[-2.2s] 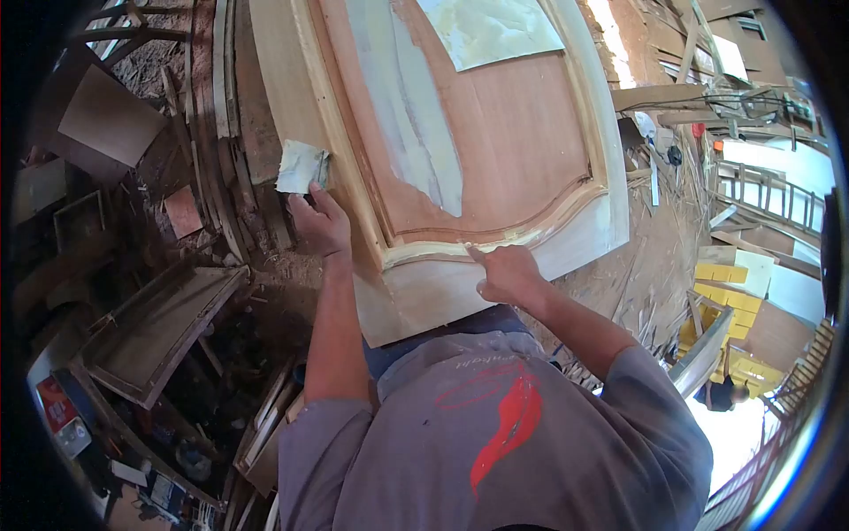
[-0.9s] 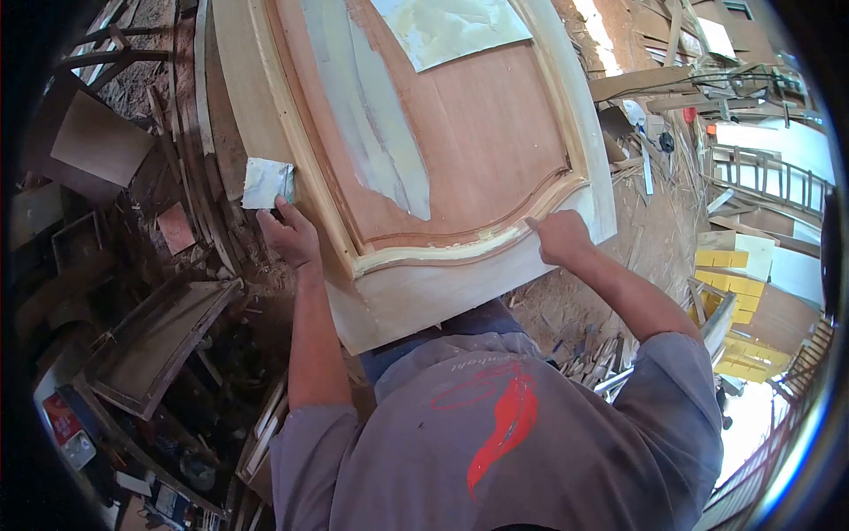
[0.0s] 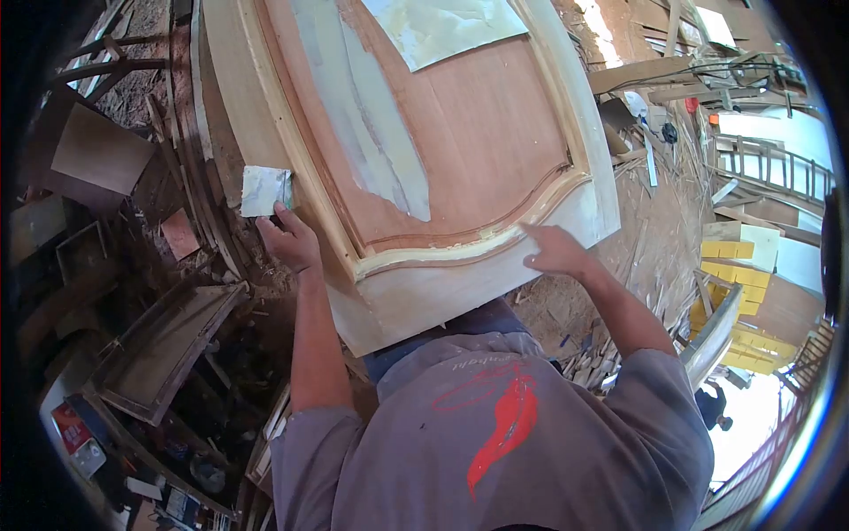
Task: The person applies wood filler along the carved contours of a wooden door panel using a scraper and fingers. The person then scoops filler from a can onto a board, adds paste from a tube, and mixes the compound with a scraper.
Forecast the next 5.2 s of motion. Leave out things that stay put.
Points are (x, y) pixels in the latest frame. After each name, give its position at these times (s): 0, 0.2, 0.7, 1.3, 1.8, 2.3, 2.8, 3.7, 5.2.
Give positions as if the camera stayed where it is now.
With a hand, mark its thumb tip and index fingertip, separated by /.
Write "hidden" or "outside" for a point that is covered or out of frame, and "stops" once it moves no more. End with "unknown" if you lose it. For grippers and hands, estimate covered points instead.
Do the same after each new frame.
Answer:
filler-covered metal scraper: (267, 191) (266, 192) (272, 198) (463, 207) (514, 220) (513, 216) (487, 226) (450, 234) (410, 211)
left hand: (278, 204)/(270, 208) (277, 203)/(271, 208) (284, 213)/(286, 216) (365, 261)/(363, 259) (297, 265)/(276, 269) stops
right hand: (529, 257)/(525, 219) (510, 261)/(518, 227) (451, 236)/(455, 200) (492, 214)/(509, 168) (538, 215)/(536, 171) (536, 208)/(526, 165) (509, 219)/(501, 177) (474, 230)/(469, 184) (435, 203)/(432, 156)

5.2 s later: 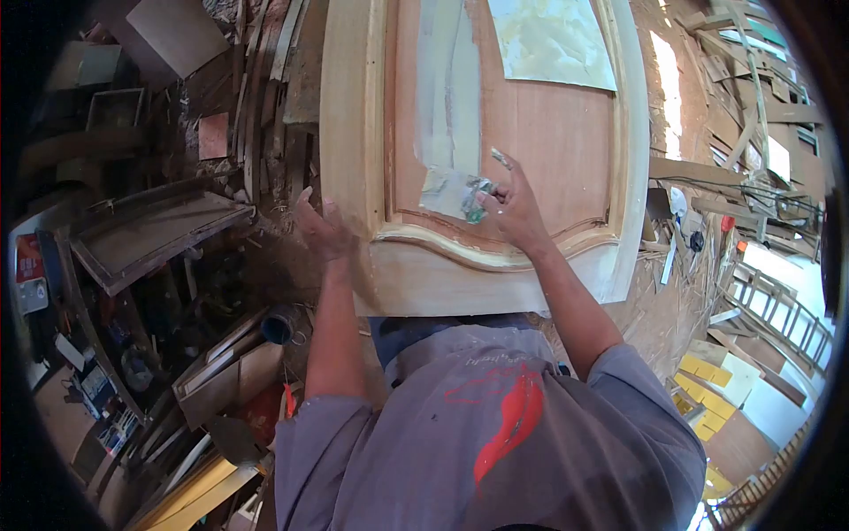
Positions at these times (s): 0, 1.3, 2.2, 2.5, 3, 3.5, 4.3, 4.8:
filler-covered metal scraper: (455, 196) (491, 237) (486, 238) (456, 220) (447, 191) (577, 247) (573, 234) (572, 234)
left hand: (329, 199)/(309, 191) (326, 200)/(310, 190) (329, 201)/(312, 191) (330, 200)/(312, 190) (329, 201)/(310, 190) (323, 203)/(309, 193) (378, 268)/(347, 268) (376, 267)/(347, 268)
right hand: (481, 198)/(496, 156) (514, 243)/(527, 202) (507, 245)/(522, 212) (479, 226)/(494, 189) (474, 200)/(493, 164) (598, 257)/(618, 222) (592, 230)/(589, 195) (589, 228)/(586, 193)

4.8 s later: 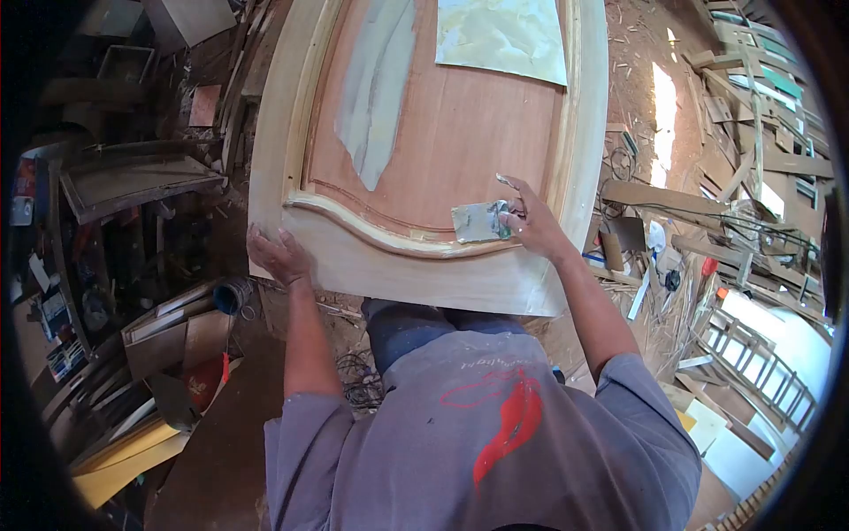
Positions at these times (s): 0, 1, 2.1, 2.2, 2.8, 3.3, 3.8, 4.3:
filler-covered metal scraper: (482, 222) (436, 225) (460, 177) (441, 192) (434, 211) (450, 210) (438, 197) (452, 217)
left hand: (281, 228)/(256, 225) (282, 228)/(257, 223) (319, 246)/(308, 238) (373, 258)/(367, 247) (433, 260)/(428, 254) (448, 267)/(449, 257) (411, 234)/(419, 208) (408, 237)/(430, 220)
right hand: (502, 218)/(502, 179) (462, 227)/(463, 186) (480, 198)/(494, 176) (464, 213)/(475, 187) (426, 251)/(470, 192) (443, 250)/(456, 202) (510, 250)/(527, 203) (501, 280)/(496, 230)

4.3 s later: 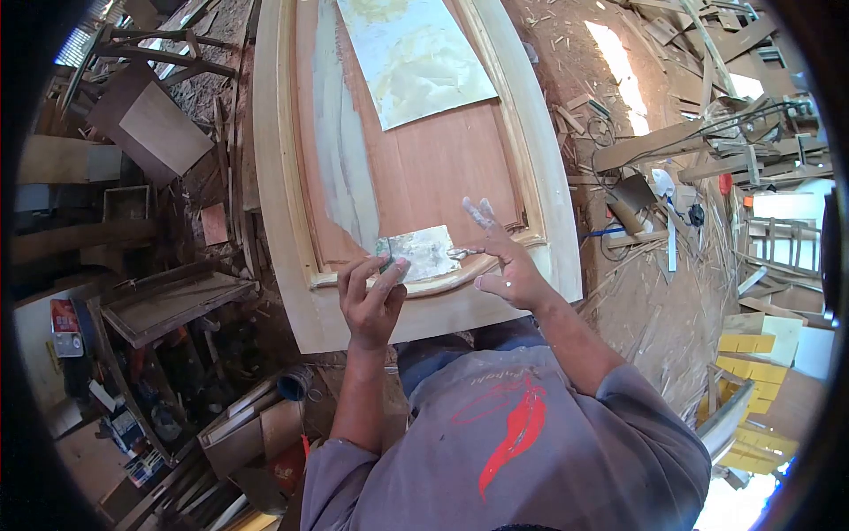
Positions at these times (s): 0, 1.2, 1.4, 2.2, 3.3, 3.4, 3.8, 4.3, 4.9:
filler-covered metal scraper: (419, 254) (356, 291) (355, 291) (342, 311) (274, 328) (271, 327) (265, 330) (264, 338) (256, 336)
left hand: (395, 280)/(402, 262) (345, 306)/(344, 301) (346, 305)/(345, 301) (332, 326)/(328, 321) (262, 338)/(265, 335) (259, 337)/(263, 334) (254, 341)/(257, 336) (252, 349)/(255, 344) (246, 349)/(250, 344)
right hand: (480, 286)/(457, 250) (553, 255)/(534, 229) (550, 250)/(538, 239) (519, 272)/(509, 244) (373, 334)/(390, 285) (355, 333)/(373, 282) (322, 329)/(327, 276) (307, 334)/(310, 289) (303, 338)/(290, 301)

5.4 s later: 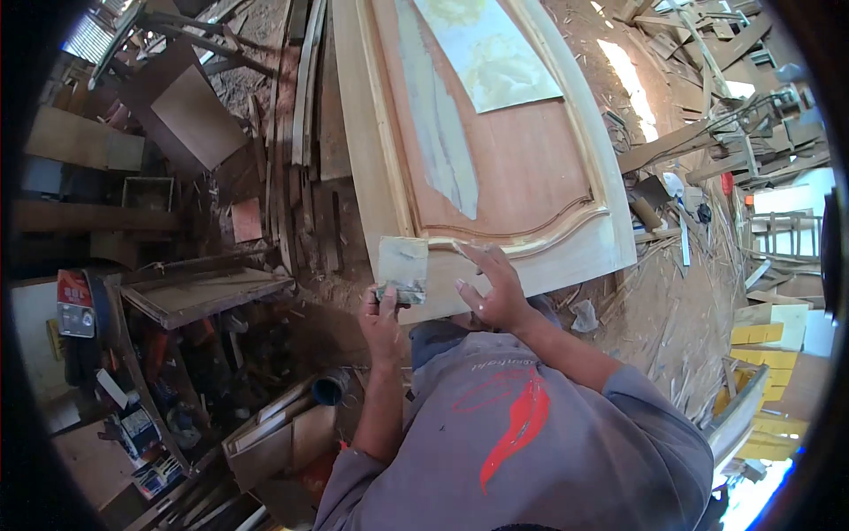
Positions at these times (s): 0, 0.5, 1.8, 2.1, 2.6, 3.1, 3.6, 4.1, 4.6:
filler-covered metal scraper: (402, 269) (557, 253) (670, 252) (652, 255) (646, 251) (667, 256) (648, 249) (678, 259) (631, 281)
left hand: (389, 289)/(394, 288) (559, 290)/(548, 288) (618, 294)/(610, 291) (617, 297)/(611, 296) (623, 291)/(616, 289) (619, 294)/(613, 291) (630, 298)/(622, 296) (658, 303)/(650, 288) (616, 307)/(609, 297)
right hand: (464, 284)/(462, 244) (569, 298)/(588, 258) (671, 264)/(673, 247) (654, 266)/(656, 246) (651, 268)/(646, 246) (671, 267)/(668, 253) (655, 252)/(649, 251) (685, 261)/(675, 238) (643, 299)/(656, 256)

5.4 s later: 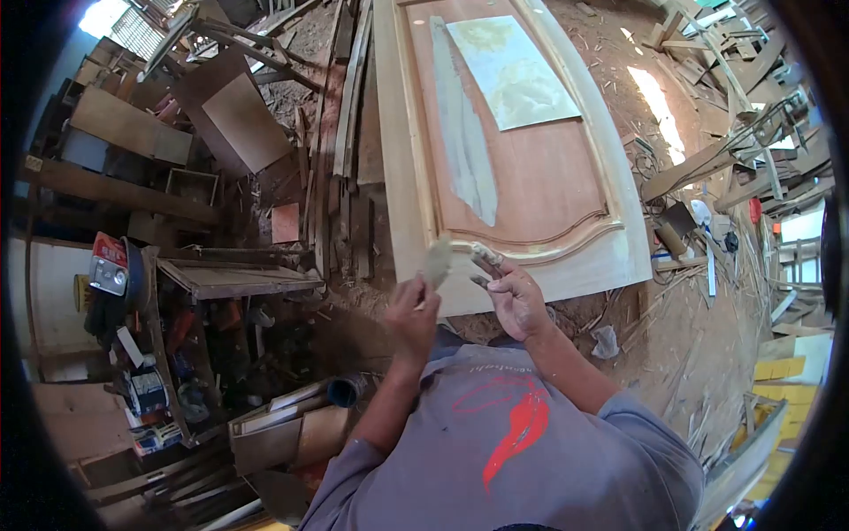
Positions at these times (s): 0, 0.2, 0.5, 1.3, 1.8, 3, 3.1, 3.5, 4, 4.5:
filler-covered metal scraper: (436, 264) (357, 258) (343, 264) (337, 263) (344, 260) (349, 259) (351, 259) (351, 259) (349, 260) (343, 263)
left hand: (426, 289)/(424, 278) (350, 280)/(347, 270) (335, 281)/(334, 271) (327, 278)/(326, 269) (333, 275)/(331, 267) (339, 274)/(338, 264) (340, 275)/(339, 266) (340, 274)/(339, 262) (338, 275)/(337, 267) (332, 279)/(330, 269)
right hand: (491, 288)/(477, 250) (448, 298)/(449, 270) (411, 286)/(430, 261) (393, 273)/(426, 256) (395, 269)/(424, 251) (416, 274)/(440, 249) (417, 273)/(442, 248) (414, 271)/(434, 248) (430, 264)/(437, 255) (423, 274)/(430, 245)

